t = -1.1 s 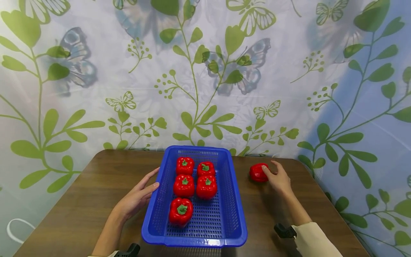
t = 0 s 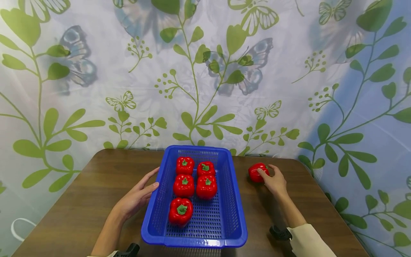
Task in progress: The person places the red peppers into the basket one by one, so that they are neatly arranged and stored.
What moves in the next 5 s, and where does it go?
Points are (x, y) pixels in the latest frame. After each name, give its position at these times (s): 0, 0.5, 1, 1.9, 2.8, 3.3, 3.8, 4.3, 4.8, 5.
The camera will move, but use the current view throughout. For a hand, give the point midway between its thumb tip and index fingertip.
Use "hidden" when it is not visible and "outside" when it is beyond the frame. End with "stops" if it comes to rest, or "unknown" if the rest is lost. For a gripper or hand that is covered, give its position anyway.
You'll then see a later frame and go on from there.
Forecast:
red bell pepper: (258, 173) (258, 175) (257, 176) (255, 175) (252, 164) (240, 165) (226, 176) (214, 188) (207, 200) (206, 202)
right hand: (268, 168) (265, 170) (262, 172) (258, 171) (257, 159) (244, 163) (227, 172) (213, 186) (206, 198) (205, 202)

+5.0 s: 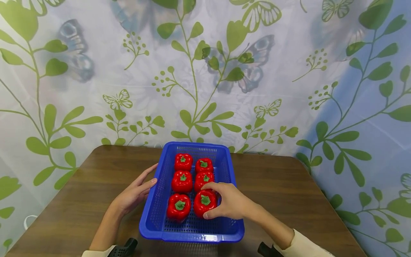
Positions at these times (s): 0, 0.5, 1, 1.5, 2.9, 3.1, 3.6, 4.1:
right hand: (204, 204) (203, 207) (203, 208) (204, 208) (205, 201) (209, 189) (228, 168) (241, 172)

